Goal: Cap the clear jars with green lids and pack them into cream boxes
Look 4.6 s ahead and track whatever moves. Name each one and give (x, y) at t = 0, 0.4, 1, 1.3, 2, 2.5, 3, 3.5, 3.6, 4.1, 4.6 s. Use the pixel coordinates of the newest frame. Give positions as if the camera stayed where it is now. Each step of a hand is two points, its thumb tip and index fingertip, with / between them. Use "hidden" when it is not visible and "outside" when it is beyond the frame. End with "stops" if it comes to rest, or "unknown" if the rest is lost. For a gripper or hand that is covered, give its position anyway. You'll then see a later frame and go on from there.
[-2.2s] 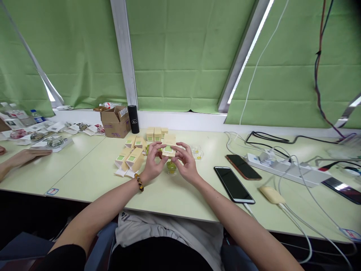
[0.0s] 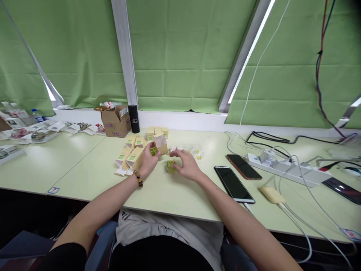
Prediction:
cream box with green label: (161, 146) (166, 154) (167, 160) (167, 160) (168, 165) stops
clear jar capped with green lid: (171, 166) (177, 161) (178, 161) (179, 159) (172, 153) (172, 158) (170, 162) (170, 162) (170, 162) (170, 163) hidden
left hand: (160, 151)/(156, 143) (162, 158)/(163, 149) (164, 154)/(161, 147) (163, 153)/(166, 152) (165, 156)/(168, 147) (161, 159)/(167, 147) (162, 159)/(168, 147) (162, 159)/(168, 147) (162, 159)/(168, 147) (165, 157)/(168, 148) (168, 159)/(165, 151)
right hand: (172, 165)/(170, 157) (178, 164)/(177, 157) (181, 164)/(177, 156) (181, 162)/(179, 154) (174, 156)/(176, 147) (174, 163)/(172, 156) (171, 159)/(170, 161) (171, 160)/(170, 162) (171, 159)/(170, 160) (177, 155)/(179, 149) (172, 158)/(176, 150)

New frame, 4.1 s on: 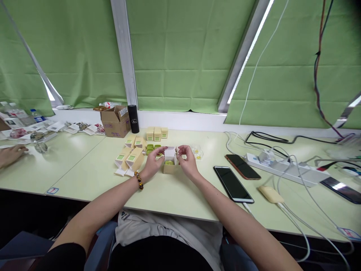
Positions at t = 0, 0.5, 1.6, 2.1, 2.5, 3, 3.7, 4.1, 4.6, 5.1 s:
left hand: (164, 157)/(167, 148) (167, 159)/(164, 151) (164, 160)/(166, 160) (164, 162)/(166, 163) (164, 163)/(164, 165) (165, 162)/(162, 167) (163, 154)/(163, 161) (161, 153)/(161, 159) (164, 155)/(160, 163) (173, 168)/(175, 153)
right hand: (177, 155)/(179, 149) (172, 158)/(175, 150) (174, 160)/(174, 161) (175, 162)/(174, 164) (175, 164)/(174, 166) (175, 165)/(176, 168) (177, 165)/(175, 159) (180, 164)/(177, 157) (180, 161)/(177, 154) (182, 160)/(178, 154)

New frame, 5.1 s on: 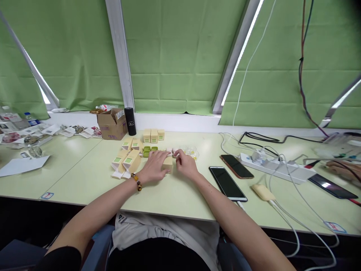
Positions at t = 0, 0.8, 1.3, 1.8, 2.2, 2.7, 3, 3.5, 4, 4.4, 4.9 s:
cream box with green label: (168, 164) (166, 137) (164, 136) (162, 135) (162, 135) (162, 134) (161, 138) stops
green lid: hidden hidden hidden hidden hidden hidden (156, 154) (156, 154) (157, 154) (164, 154) (167, 155)
left hand: (170, 170)/(172, 154) (164, 137)/(167, 133) (162, 142)/(166, 136) (164, 149)/(165, 145) (165, 148)/(166, 142) (165, 147)/(166, 143) (159, 121)/(162, 121) (155, 147)/(153, 148) (151, 158)/(153, 162) (155, 160)/(159, 162) (163, 160)/(165, 150)
right hand: (179, 162)/(175, 156) (179, 162)/(174, 156) (177, 163)/(173, 155) (176, 164)/(171, 156) (176, 164)/(171, 156) (176, 164)/(171, 156) (176, 165)/(170, 158) (174, 165)/(169, 163) (170, 167)/(168, 165) (169, 162)/(169, 151) (169, 161)/(170, 151)

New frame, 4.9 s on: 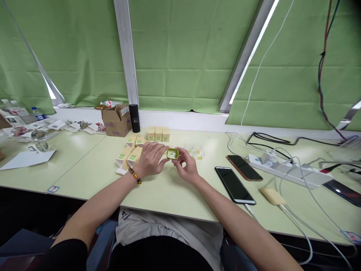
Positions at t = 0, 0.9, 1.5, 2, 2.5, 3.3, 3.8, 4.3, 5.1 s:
green lid: (172, 154) (171, 154) (167, 153) (161, 148) (159, 146) (165, 150) (166, 152) (168, 155) (169, 158)
small yellow plastic piece: hidden hidden hidden hidden (170, 152) (177, 150) (175, 150) (171, 154) hidden
left hand: (168, 159)/(169, 149) (167, 151)/(167, 163) (167, 158)/(169, 148) (164, 154)/(161, 143) (164, 151)/(158, 142) (167, 157)/(164, 146) (169, 159)/(166, 148) (170, 161)/(170, 150) (172, 164)/(172, 152)
right hand: (173, 159)/(175, 149) (169, 160)/(170, 149) (170, 160)/(170, 152) (173, 162)/(169, 160) (173, 159)/(169, 161) (180, 147)/(176, 152) (176, 150)/(176, 150) (173, 157)/(171, 156) (174, 157)/(171, 159)

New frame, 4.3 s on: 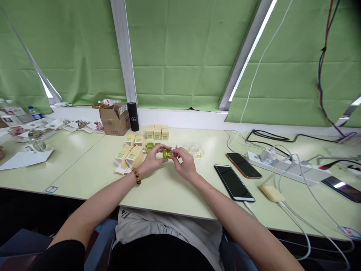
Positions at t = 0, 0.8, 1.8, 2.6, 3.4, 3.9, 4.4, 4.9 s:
left hand: (169, 159)/(169, 149) (171, 162)/(171, 151) (167, 158)/(169, 147) (165, 150)/(165, 150) stops
right hand: (172, 155)/(170, 154) (173, 155)/(170, 157) (172, 158)/(169, 147) stops

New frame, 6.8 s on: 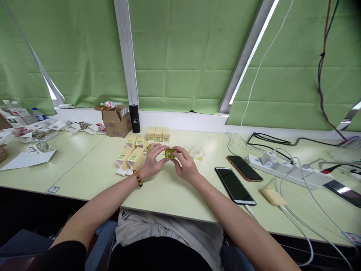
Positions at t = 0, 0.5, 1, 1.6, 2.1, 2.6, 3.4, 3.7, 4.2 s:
green lid: (170, 154) (170, 153) (168, 151) (168, 155) (169, 157) (165, 151) stops
left hand: (169, 158)/(170, 148) (170, 158)/(171, 148) (168, 153)/(165, 152) (165, 149)/(166, 160) (168, 162)/(174, 152) (167, 156)/(165, 146) (166, 153)/(163, 144) stops
right hand: (174, 159)/(169, 154) (174, 159)/(167, 156) (174, 159)/(173, 147) (170, 159)/(170, 151) (171, 157)/(172, 148) (184, 154)/(180, 149) (179, 149)/(175, 151) (177, 152)/(175, 148) (175, 154)/(176, 146)

